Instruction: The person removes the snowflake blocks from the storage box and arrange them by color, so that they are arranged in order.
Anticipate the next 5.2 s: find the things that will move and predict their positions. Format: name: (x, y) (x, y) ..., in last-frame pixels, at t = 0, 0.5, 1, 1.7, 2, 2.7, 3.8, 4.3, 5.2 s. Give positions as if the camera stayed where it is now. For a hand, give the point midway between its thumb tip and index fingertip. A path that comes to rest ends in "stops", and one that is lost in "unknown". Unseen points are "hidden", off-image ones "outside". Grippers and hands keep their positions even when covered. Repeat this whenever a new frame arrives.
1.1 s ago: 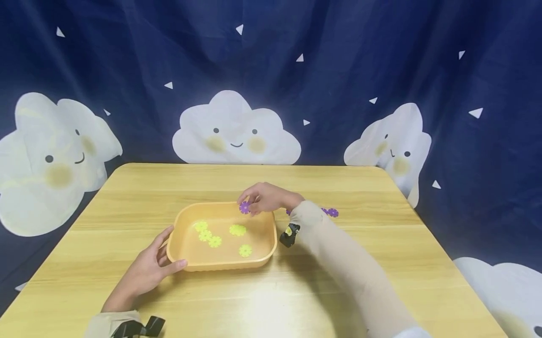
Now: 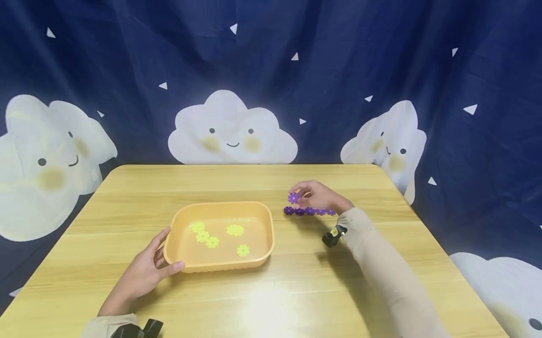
purple snowflake block: (294, 198) (314, 196) (329, 198) (340, 204) (341, 207) (341, 209) hidden hidden (340, 209)
right hand: (291, 199) (312, 198) (327, 201) (340, 206) (341, 209) (339, 210) (296, 199) (272, 197) (236, 214)

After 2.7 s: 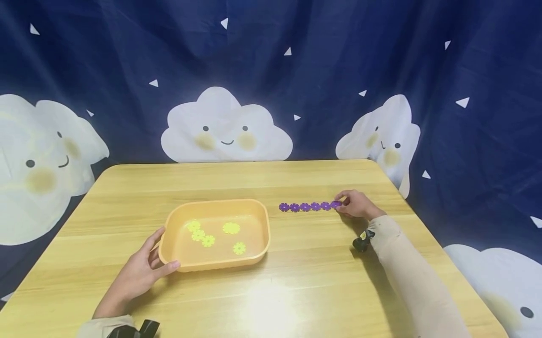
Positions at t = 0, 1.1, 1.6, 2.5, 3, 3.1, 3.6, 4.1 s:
right hand: (335, 206) (291, 196) (268, 195) (231, 212) (215, 224) (213, 227) (209, 238) (206, 243)

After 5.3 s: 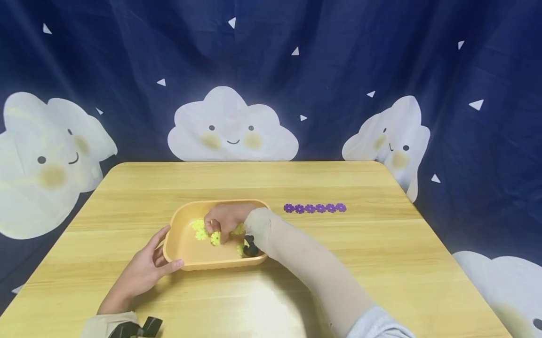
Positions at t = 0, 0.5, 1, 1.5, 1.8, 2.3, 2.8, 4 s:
yellow snowflake block: (215, 238) (217, 224) (221, 215) (240, 205) (254, 200) (273, 198) (287, 205) (293, 224)
right hand: (215, 240) (214, 228) (218, 214) (236, 204) (252, 202) (271, 197) (286, 209) (291, 228)

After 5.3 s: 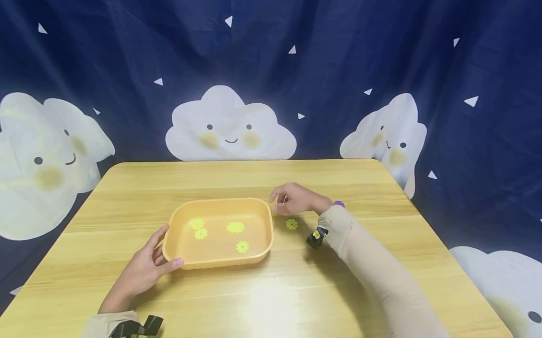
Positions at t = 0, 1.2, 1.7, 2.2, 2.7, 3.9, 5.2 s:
yellow snowflake block: (238, 227) (238, 227) (238, 227) (231, 228) (228, 228) (225, 232) (223, 233)
yellow snowflake block: (232, 226) (232, 226) (232, 226) (228, 228) (224, 228) (215, 230) (211, 232)
right hand: (270, 207) (231, 213) (225, 222) (224, 232) (222, 233) stops

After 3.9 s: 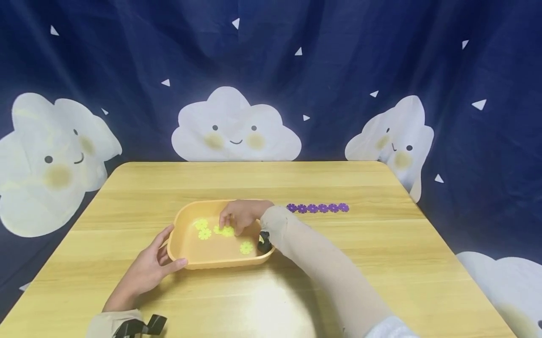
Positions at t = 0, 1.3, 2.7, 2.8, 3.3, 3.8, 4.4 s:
yellow snowflake block: (229, 232) (228, 233) (228, 228) (228, 225) (230, 213) (241, 206) (263, 199)
right hand: (227, 234) (224, 233) (227, 228) (225, 226) (225, 214) (239, 207) (262, 199)

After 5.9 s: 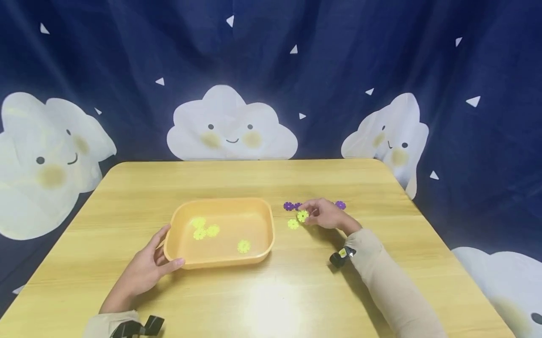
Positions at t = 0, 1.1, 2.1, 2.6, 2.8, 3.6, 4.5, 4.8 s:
right hand: (301, 218) (305, 225) (283, 211) (263, 205) (256, 205) (231, 212) (213, 228) (213, 233)

